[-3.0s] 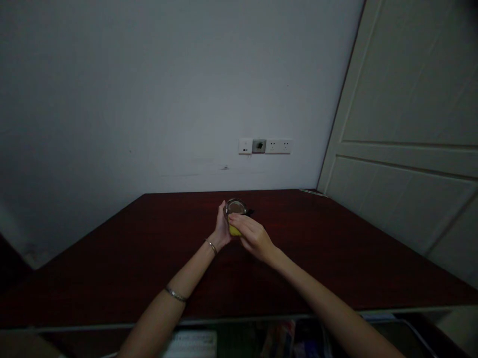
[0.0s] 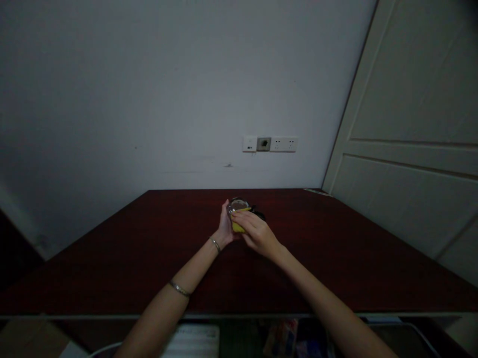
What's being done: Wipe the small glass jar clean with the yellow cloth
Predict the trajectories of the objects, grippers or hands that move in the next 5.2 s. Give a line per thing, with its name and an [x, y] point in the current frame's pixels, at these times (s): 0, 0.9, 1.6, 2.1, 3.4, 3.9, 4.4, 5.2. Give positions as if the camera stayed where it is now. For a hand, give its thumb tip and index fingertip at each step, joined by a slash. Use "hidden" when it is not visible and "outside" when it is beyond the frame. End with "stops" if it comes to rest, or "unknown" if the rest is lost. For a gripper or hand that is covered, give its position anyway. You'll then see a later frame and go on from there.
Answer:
yellow cloth with black trim: [240, 223] [231, 220] [237, 222] [238, 220] [243, 214] [250, 216] [254, 209] [257, 214]
left hand: [229, 201]/[242, 210] [224, 200]/[234, 208] [229, 201]/[240, 211] [231, 201]/[242, 215] [234, 204]/[241, 224] [237, 201]/[248, 211] [238, 202]/[246, 217] [228, 199]/[248, 218]
right hand: [243, 231]/[229, 220] [234, 225]/[221, 215] [242, 228]/[228, 216] [244, 226]/[229, 215] [247, 219]/[235, 208] [239, 234]/[227, 229] [241, 230]/[231, 226] [260, 208]/[255, 197]

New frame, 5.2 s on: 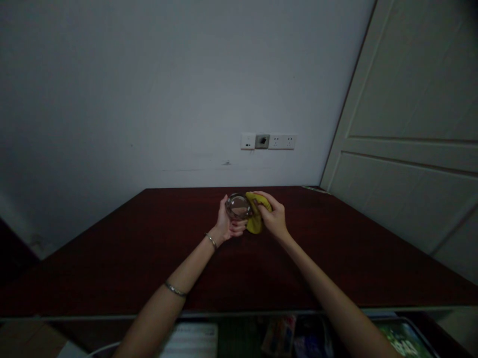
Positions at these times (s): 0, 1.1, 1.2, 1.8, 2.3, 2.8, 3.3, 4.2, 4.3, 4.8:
small round glass jar: [238, 207] [233, 204] [232, 204] [233, 202] [236, 203] [237, 207] [236, 204] [232, 200] [231, 200] [242, 200]
yellow cloth with black trim: [256, 211] [236, 223] [234, 225] hidden hidden [241, 202] [234, 217] [240, 227] [240, 230] [251, 243]
right hand: [259, 205]/[254, 194] [242, 227]/[232, 216] [238, 228]/[227, 219] [233, 226]/[225, 225] [236, 228]/[229, 226] [245, 201]/[235, 197] [241, 221]/[227, 210] [245, 232]/[233, 219] [245, 236]/[234, 220] [263, 224]/[257, 203]

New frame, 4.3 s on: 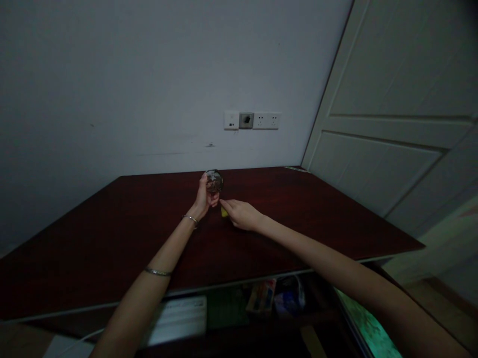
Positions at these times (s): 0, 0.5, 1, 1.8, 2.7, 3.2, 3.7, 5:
small round glass jar: [214, 182] [226, 182] [253, 184] [288, 189] [288, 194] [288, 195] [288, 195] [286, 198]
yellow cloth with black trim: [225, 211] [235, 222] stops
left hand: [205, 174]/[217, 189] [226, 181]/[227, 186] [253, 193]/[251, 180] [293, 199]/[284, 186] [294, 204]/[286, 193] [294, 205]/[286, 194] [293, 205]/[283, 193] [230, 192]/[220, 186]
right hand: [230, 216]/[219, 202] [247, 203]/[241, 183] [261, 196]/[255, 179] [296, 197]/[288, 182] [295, 203]/[288, 189] [295, 204]/[289, 190] [294, 205]/[288, 192] [248, 196]/[240, 192]

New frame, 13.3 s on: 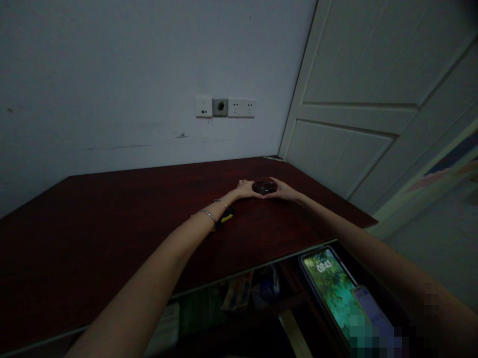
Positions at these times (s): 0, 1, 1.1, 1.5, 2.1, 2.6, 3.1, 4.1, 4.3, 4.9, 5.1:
small round glass jar: [264, 187] [242, 180] [230, 180] [165, 187] [126, 203] [126, 207] stops
yellow cloth with black trim: [225, 217] [225, 217] [225, 217] [225, 217] [225, 217] [225, 217] [225, 217] [225, 217] [207, 223] [171, 219] [134, 225]
left hand: [264, 199]/[257, 188] [241, 190]/[238, 180] [229, 188]/[228, 179] [166, 197]/[171, 185] [128, 215]/[136, 202] [129, 217]/[136, 205] [129, 218]/[135, 204] [215, 225]/[212, 216] [212, 237]/[216, 224] [155, 212]/[153, 191] [106, 221]/[100, 210]
right hand: [265, 197]/[268, 176] [244, 189]/[250, 168] [232, 189]/[238, 168] [172, 197]/[180, 171] [132, 216]/[147, 186] [132, 219]/[146, 189] [132, 219]/[148, 189] [225, 211]/[218, 201] [228, 215]/[223, 203] [209, 213]/[205, 210] [178, 216]/[176, 212]

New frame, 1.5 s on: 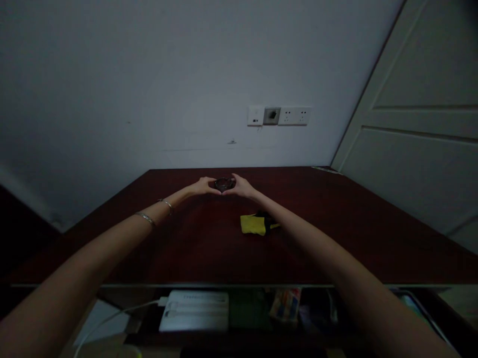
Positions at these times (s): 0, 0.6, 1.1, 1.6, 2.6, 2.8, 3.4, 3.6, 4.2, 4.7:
small round glass jar: [222, 185] [192, 194] [191, 197] stops
yellow cloth with black trim: [258, 224] [258, 224] [258, 224] [258, 224] [258, 224] [268, 224] [237, 214] [205, 213] [183, 218] [186, 218]
left hand: [220, 194]/[222, 184] [190, 204]/[194, 194] [190, 206]/[194, 197] [190, 207]/[193, 196] [266, 228]/[262, 219] [260, 239]/[264, 227] [215, 205]/[214, 188] [179, 206]/[175, 197] [161, 219]/[151, 209] [214, 191]/[211, 181]
right hand: [223, 195]/[231, 172] [193, 206]/[203, 182] [192, 207]/[202, 185] [192, 208]/[203, 185] [274, 216]/[266, 205] [276, 221]/[269, 208] [258, 215]/[253, 211] [230, 213]/[227, 208] [207, 218]/[206, 212] [239, 198]/[238, 194]

